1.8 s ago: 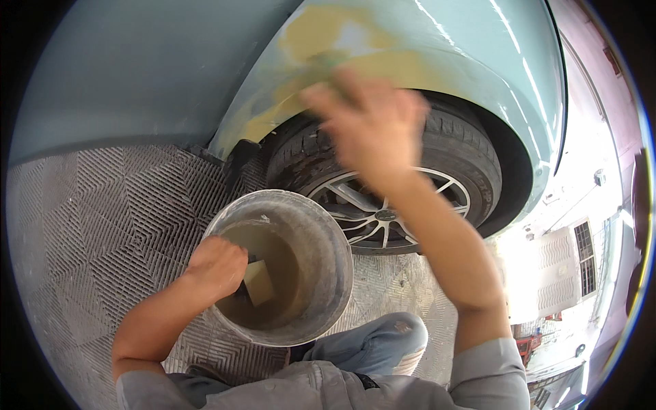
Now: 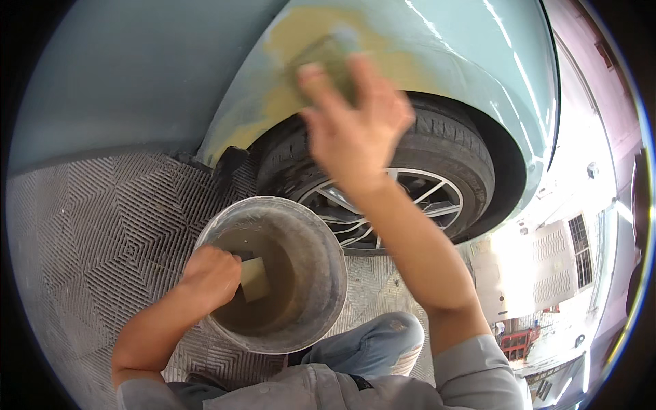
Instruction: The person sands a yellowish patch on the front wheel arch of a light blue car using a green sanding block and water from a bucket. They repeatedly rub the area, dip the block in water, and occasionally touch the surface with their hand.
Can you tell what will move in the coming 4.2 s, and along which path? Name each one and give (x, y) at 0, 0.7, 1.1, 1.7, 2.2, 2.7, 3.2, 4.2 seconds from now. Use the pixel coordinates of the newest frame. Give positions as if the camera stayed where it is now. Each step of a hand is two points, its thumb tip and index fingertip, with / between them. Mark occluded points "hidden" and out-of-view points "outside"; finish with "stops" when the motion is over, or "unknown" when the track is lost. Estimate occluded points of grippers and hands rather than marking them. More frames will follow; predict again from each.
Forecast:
green sanding block with sandpaper: (328, 68) (316, 76) (264, 95) (322, 76) (380, 90) (348, 93) (333, 96) (449, 82)
right hand: (313, 114)/(303, 78) (323, 106)/(311, 68) (281, 122)/(253, 98) (315, 112)/(289, 84) (350, 115)/(351, 82) (327, 123)/(321, 96) (323, 125)/(308, 101) (399, 94)/(432, 61)

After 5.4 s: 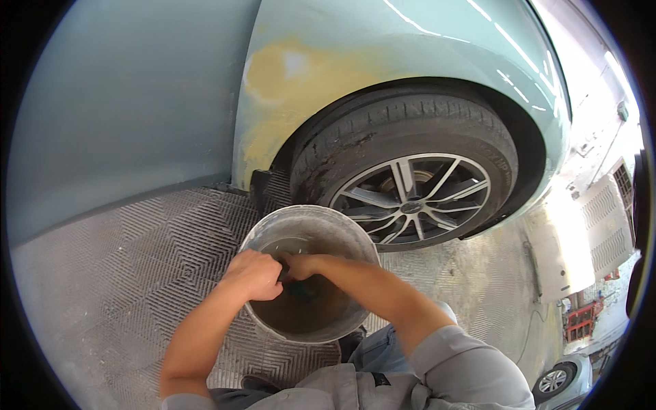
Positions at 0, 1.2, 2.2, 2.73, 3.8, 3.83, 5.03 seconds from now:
green sanding block with sandpaper: (295, 284) (282, 273) (285, 282) (280, 289) (318, 244) (314, 248) (412, 64)
left hand: (276, 285)/(266, 281) (285, 280)/(273, 253) (288, 285)/(271, 263) (290, 285)/(272, 261) (286, 276)/(276, 267) (284, 278)/(274, 273) (266, 288)/(262, 289)
right hand: (281, 279)/(280, 260) (291, 307)/(293, 308) (325, 63)/(337, 0) (252, 171)/(232, 132) (315, 229)/(298, 228) (312, 235)/(297, 230) (386, 88)/(410, 44)

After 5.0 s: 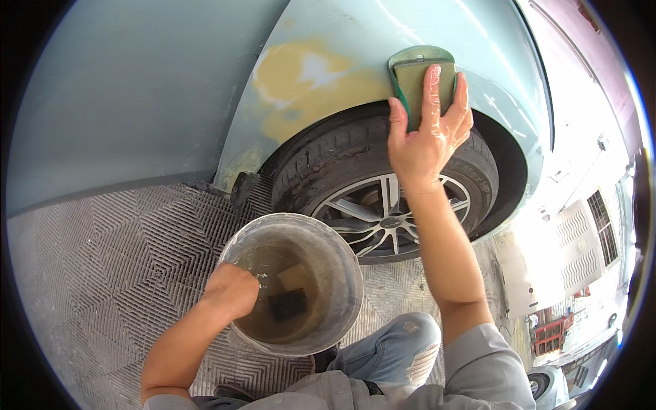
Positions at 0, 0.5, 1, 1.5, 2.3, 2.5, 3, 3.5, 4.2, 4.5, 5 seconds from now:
green sanding block with sandpaper: (422, 86) (419, 75) (398, 70) (374, 85) (429, 83) (350, 95) (332, 101) (359, 99) (364, 91) (320, 103) (317, 104)
right hand: (391, 104)/(426, 67) (384, 94)/(431, 53) (358, 98)/(396, 51) (347, 115)/(377, 71) (415, 112)/(431, 69) (349, 131)/(332, 94) (337, 140)/(318, 106) (361, 130)/(349, 94) (364, 128)/(358, 87) (336, 140)/(307, 112) (323, 138)/(304, 98)

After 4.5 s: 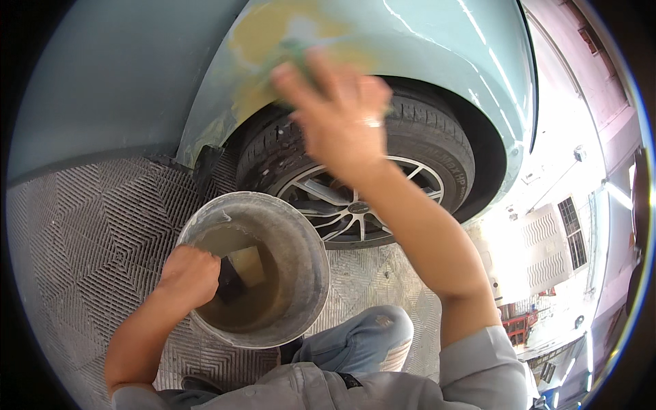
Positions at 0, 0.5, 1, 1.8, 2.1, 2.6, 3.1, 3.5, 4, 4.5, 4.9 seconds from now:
green sanding block with sandpaper: (299, 74) (295, 74) (262, 104) (265, 93) (261, 95) (339, 98) (242, 110) (252, 87) (226, 102) (229, 82) (233, 108)
right hand: (312, 116)/(284, 82) (297, 112)/(283, 66) (275, 131)/(239, 113) (270, 122)/(238, 97) (263, 124)/(229, 102) (323, 126)/(336, 81) (250, 133)/(219, 111) (247, 118)/(229, 81) (229, 132)/(200, 100) (237, 118)/(220, 78) (238, 136)/(214, 109)

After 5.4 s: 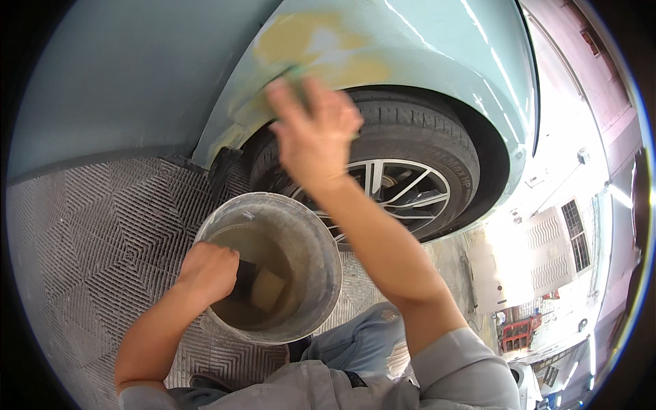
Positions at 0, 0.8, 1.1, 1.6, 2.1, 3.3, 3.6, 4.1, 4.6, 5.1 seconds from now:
green sanding block with sandpaper: (292, 96) (406, 58) (269, 124) (254, 266) (253, 267) (230, 276) (231, 277) (233, 283) (237, 277) (253, 255)
left hand: (228, 272)/(223, 266) (230, 274)/(225, 267) (230, 273)/(222, 266) (226, 275)/(217, 274) (250, 271)/(238, 222) (230, 288)/(220, 255) (229, 291)/(218, 258) (233, 293)/(220, 264) (242, 285)/(226, 251) (244, 276)/(238, 229)
right hand: (283, 130)/(271, 94) (373, 72)/(423, 38) (260, 148)/(248, 110) (241, 268)/(237, 245) (254, 270)/(228, 242) (246, 250)/(253, 259) (436, 22)/(441, 11) (287, 68)/(312, 23) (266, 267)/(244, 228) (270, 281)/(254, 240)

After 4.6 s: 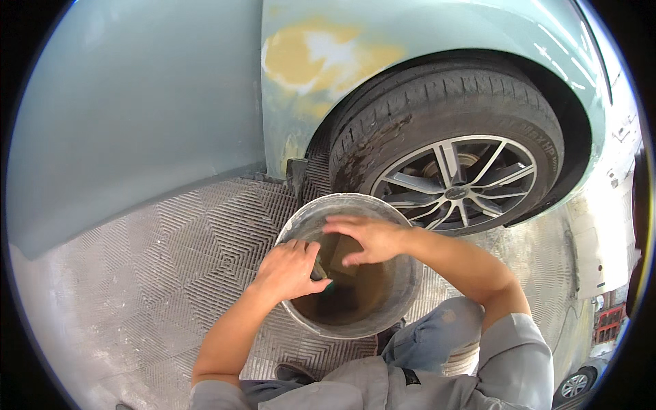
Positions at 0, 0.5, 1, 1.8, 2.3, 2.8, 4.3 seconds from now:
green sanding block with sandpaper: (320, 275) (332, 255) (358, 232) (357, 230) (358, 230) (357, 233) (358, 228)
left hand: (325, 283)/(309, 252) (322, 275)/(314, 232) (422, 49)/outside (307, 159)/(304, 117) (390, 93)/(403, 33) (315, 137)/(320, 95) (309, 151)/(313, 108)
right hand: (348, 264)/(326, 228) (350, 277)/(333, 240) (369, 259)/(364, 220) (366, 257)/(363, 219) (369, 258)/(365, 219) (368, 260)/(363, 222) (368, 256)/(365, 217)

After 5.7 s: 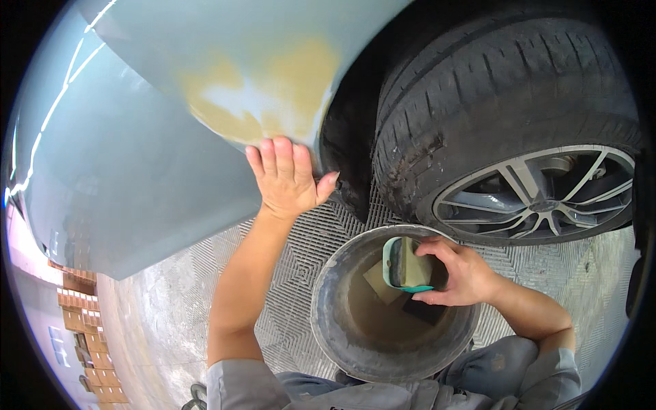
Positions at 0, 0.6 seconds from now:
left hand: (337, 179)/(299, 142) (429, 46)/outside

